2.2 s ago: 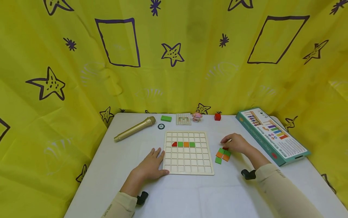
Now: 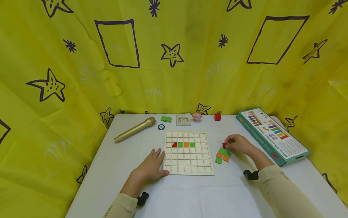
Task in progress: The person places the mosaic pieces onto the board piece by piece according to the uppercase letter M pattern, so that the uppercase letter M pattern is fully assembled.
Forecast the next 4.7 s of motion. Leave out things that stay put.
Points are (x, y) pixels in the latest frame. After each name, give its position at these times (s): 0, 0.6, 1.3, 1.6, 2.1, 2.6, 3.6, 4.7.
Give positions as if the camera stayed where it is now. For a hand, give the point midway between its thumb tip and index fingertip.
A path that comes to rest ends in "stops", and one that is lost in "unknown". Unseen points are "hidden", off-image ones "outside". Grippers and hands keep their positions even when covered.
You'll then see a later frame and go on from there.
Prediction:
red quarter-circle mosaic piece: (225, 145) (214, 142) (203, 141) (200, 143) stops
right hand: (228, 147) (217, 142) (206, 141) (203, 142) (201, 144) (200, 145) (201, 143) (216, 145)

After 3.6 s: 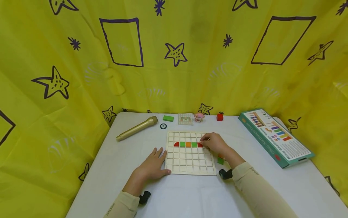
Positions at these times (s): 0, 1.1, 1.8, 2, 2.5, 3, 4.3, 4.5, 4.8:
green square mosaic piece: (224, 151) (224, 151) (224, 151) (224, 151) (223, 151) (223, 151) (206, 147) (201, 147) (194, 147)
right hand: (204, 143) (218, 145) (225, 150) (226, 151) (226, 152) (226, 152) (209, 146) (203, 145) (197, 145)

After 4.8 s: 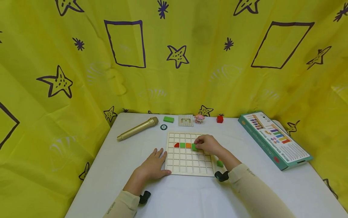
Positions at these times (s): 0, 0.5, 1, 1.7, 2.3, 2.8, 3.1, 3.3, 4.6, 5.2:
green square mosaic piece: (195, 148) (189, 147) (183, 148) (176, 150) stops
right hand: (198, 146) (191, 146) (186, 147) (179, 149) (179, 150) (181, 150) (185, 149) (188, 148) (215, 152) (222, 157)

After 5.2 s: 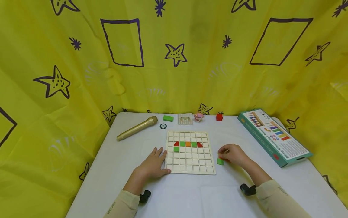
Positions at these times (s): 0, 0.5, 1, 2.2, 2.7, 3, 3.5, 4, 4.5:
orange square mosaic piece: (220, 156) (221, 156) (222, 156) (211, 151) (203, 150) (199, 149) (193, 149) (186, 150) (181, 152)
right hand: (221, 155) (224, 157) (224, 158) (213, 151) (205, 149) (202, 149) (196, 148) (189, 149) (184, 151)

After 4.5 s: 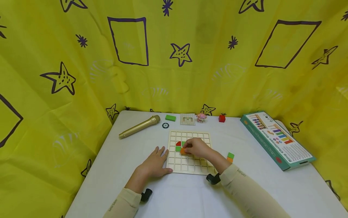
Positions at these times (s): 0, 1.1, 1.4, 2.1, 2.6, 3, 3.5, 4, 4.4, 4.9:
right hand: (186, 151) (181, 154) (181, 155) (182, 153) (193, 150) (201, 149) (211, 149) (219, 150) (226, 152) (230, 155)

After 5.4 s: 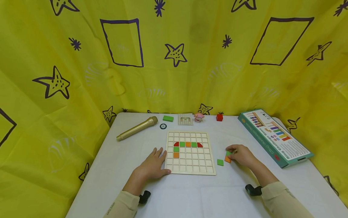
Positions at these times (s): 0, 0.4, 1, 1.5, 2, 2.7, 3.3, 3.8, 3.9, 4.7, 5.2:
green square mosaic piece: (228, 154) (228, 153) (225, 152) (221, 148) (215, 146) (205, 146) (197, 146) (193, 147) (192, 147) (188, 149) (188, 150)
right hand: (230, 154) (229, 155) (227, 153) (222, 149) (216, 146) (207, 145) (201, 145) (196, 146) (195, 146) (191, 148) (191, 149)

